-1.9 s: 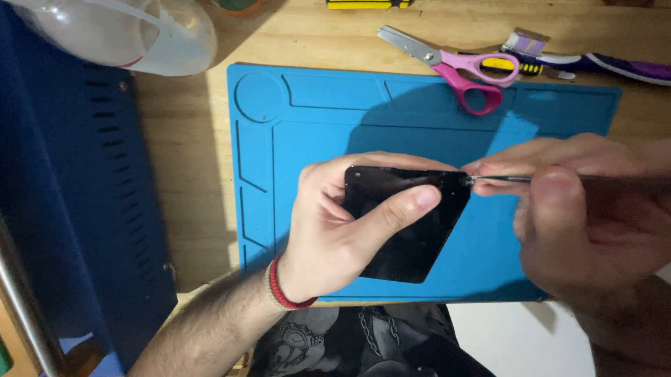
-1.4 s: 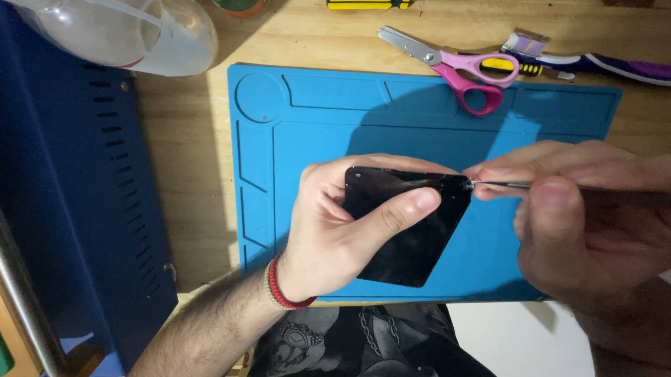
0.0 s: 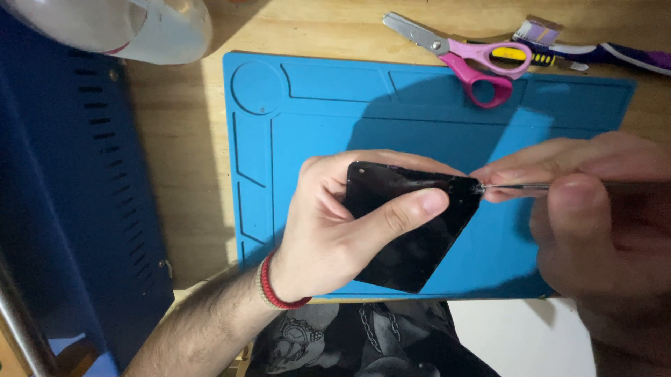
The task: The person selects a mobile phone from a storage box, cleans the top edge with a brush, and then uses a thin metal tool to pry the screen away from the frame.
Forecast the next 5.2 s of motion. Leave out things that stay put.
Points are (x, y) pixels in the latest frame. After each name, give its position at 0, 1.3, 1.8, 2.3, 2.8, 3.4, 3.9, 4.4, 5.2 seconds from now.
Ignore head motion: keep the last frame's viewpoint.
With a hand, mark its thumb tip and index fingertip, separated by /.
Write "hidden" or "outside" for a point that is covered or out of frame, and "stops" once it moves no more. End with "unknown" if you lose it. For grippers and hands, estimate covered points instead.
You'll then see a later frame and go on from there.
black cracked phone screen: (411, 226) (407, 223) (400, 219) (399, 220) (405, 217) (420, 211) (416, 211) (404, 208) (409, 217)
thin metal scalpel: (587, 188) (577, 179) (572, 144) (566, 90) (574, 120) (568, 132) (567, 120) (595, 79) (389, 125)
left hand: (444, 199)/(456, 179) (440, 199)/(449, 178) (436, 184)/(442, 165) (432, 176)/(435, 163) (430, 172)/(436, 154) (432, 172)/(440, 153) (430, 168)/(430, 173) (429, 168)/(429, 157) (450, 186)/(455, 167)
right hand: (573, 176)/(575, 166) (554, 163)/(541, 165) (515, 131)/(501, 156) (506, 119)/(506, 117) (520, 118)/(529, 124) (508, 122)/(521, 134) (505, 116)/(514, 126) (520, 96)/(532, 92) (461, 154)/(469, 152)

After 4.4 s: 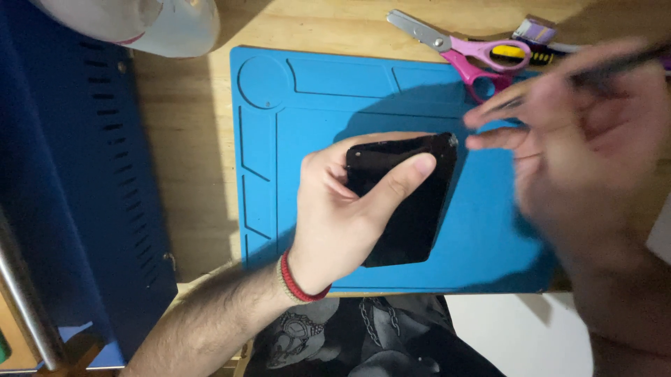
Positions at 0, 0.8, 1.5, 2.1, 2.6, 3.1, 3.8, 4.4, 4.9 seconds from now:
black cracked phone screen: (404, 200) (408, 208) (403, 209) (402, 193) (405, 229) (406, 231) (424, 229) (410, 215) (412, 216)
thin metal scalpel: (587, 75) (389, 121) stops
left hand: (428, 162)/(428, 151) (448, 178)/(453, 160) (441, 175)/(448, 157) (447, 186)/(453, 169) (450, 191)/(458, 173) (450, 193)/(460, 177) (467, 227)/(480, 207) (462, 216)/(470, 194) (463, 213)/(470, 187)
right hand: (515, 92)/(527, 89) (458, 148)/(467, 146) (483, 137)/(469, 150) (468, 151)/(473, 151) (493, 165)/(481, 168) (509, 141)/(503, 154) (511, 139)/(448, 162) (518, 195)/(498, 198) (519, 174)/(511, 192)

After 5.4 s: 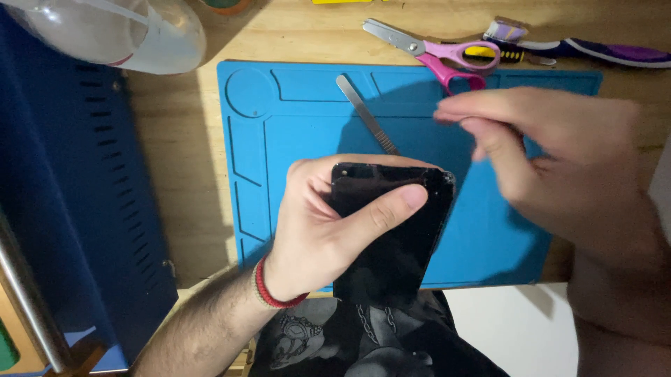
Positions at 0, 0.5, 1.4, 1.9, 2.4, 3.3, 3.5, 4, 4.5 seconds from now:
thin metal scalpel: (373, 126) (354, 151) (465, 134) (556, 120) (559, 124) (557, 134) (553, 129) (549, 108) (543, 113)
left hand: (423, 196)/(431, 174) (424, 200)/(431, 177) (431, 212)/(443, 192) (430, 203)/(438, 182) (431, 200)/(437, 179) (429, 198)/(438, 178) (428, 195)/(432, 176) (428, 194)/(432, 183) (422, 187)/(427, 177)
right hand: (468, 118)/(438, 113) (409, 167)/(405, 170) (451, 128)/(445, 122) (557, 110)/(563, 102) (527, 125)/(552, 104) (519, 134)/(552, 114) (502, 128)/(539, 112) (485, 139)/(517, 115) (475, 130)/(501, 116)

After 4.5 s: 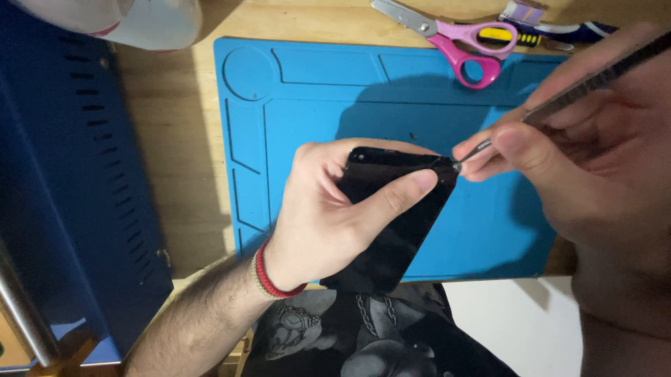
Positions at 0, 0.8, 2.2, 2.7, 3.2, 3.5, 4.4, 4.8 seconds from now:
black cracked phone screen: (390, 219) (387, 223) (357, 199) (393, 231) (413, 237) (411, 233) (404, 234) (400, 230)
thin metal scalpel: (566, 98) (553, 88) (488, 95) (546, 78) (430, 152) (469, 160) (500, 77) (510, 118)
left hand: (432, 177)/(437, 166) (438, 184)/(441, 181) (402, 151)/(403, 136) (448, 219)/(451, 215) (454, 237)/(444, 246) (447, 225)/(453, 227) (453, 217)/(457, 217) (450, 207)/(462, 199)
right hand: (490, 117)/(518, 102) (486, 136)/(518, 104) (450, 165)/(461, 136) (454, 74)/(461, 68) (394, 115)/(383, 111) (417, 127)/(409, 125) (416, 75)/(420, 75) (431, 100)/(429, 94)

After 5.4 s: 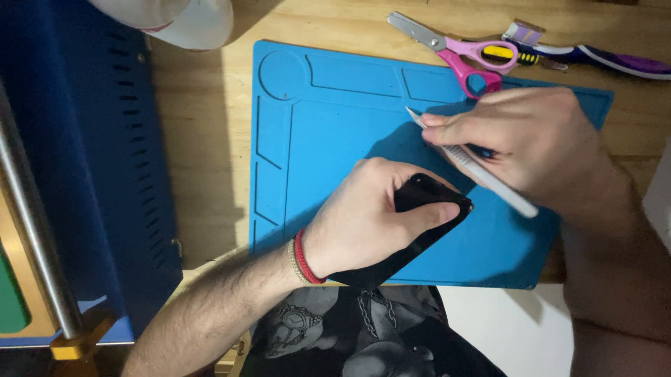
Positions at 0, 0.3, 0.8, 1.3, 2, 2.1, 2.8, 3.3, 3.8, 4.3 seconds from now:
black cracked phone screen: (409, 228) (410, 229) (410, 230) (409, 230) (406, 224) (408, 218) (406, 209) (400, 211) (398, 221) (398, 222)
thin metal scalpel: (472, 165) (513, 126) (543, 97) (487, 114) (553, 103) (585, 78) (577, 124) (564, 114) (545, 100) (524, 94)
left hand: (455, 208)/(458, 208) (456, 210)/(464, 206) (457, 211)/(460, 211) (454, 210)/(463, 206) (454, 189)/(462, 185) (450, 179)/(456, 174) (442, 172)/(448, 156) (442, 175)/(444, 167) (449, 188)/(454, 187) (447, 187)/(451, 186)
right hand: (430, 146)/(426, 135) (435, 107)/(441, 102) (451, 104)/(458, 102) (421, 103)/(421, 98) (490, 102)/(488, 97) (531, 91)/(522, 83) (510, 124)/(541, 112) (488, 139)/(510, 126) (478, 163)/(494, 141) (481, 157)/(488, 140)

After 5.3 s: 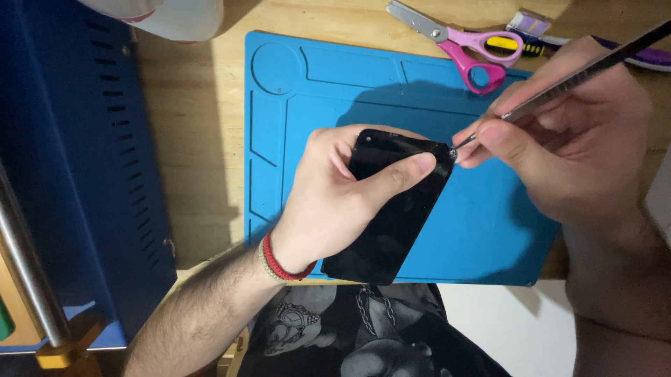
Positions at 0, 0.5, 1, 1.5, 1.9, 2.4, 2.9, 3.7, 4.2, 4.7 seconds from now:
thin metal scalpel: (561, 88) (548, 85) (541, 89) (575, 85) (570, 95) (567, 97) (564, 98) (562, 96) (560, 101) (556, 102)
left hand: (433, 160)/(436, 158) (440, 176)/(441, 179) (445, 182)/(444, 190) (436, 169)/(437, 174) (436, 169)/(434, 177) (436, 169)/(436, 171) (434, 168)/(434, 173) (434, 169)/(430, 175) (436, 171)/(431, 181) (431, 169)/(426, 180)
right hand: (474, 122)/(501, 109) (472, 149)/(490, 126) (476, 165)/(488, 142) (493, 123)/(507, 102) (483, 135)/(506, 113) (485, 136)/(506, 110) (480, 137)/(504, 116) (484, 129)/(512, 110) (478, 144)/(501, 121) (482, 138)/(501, 114)

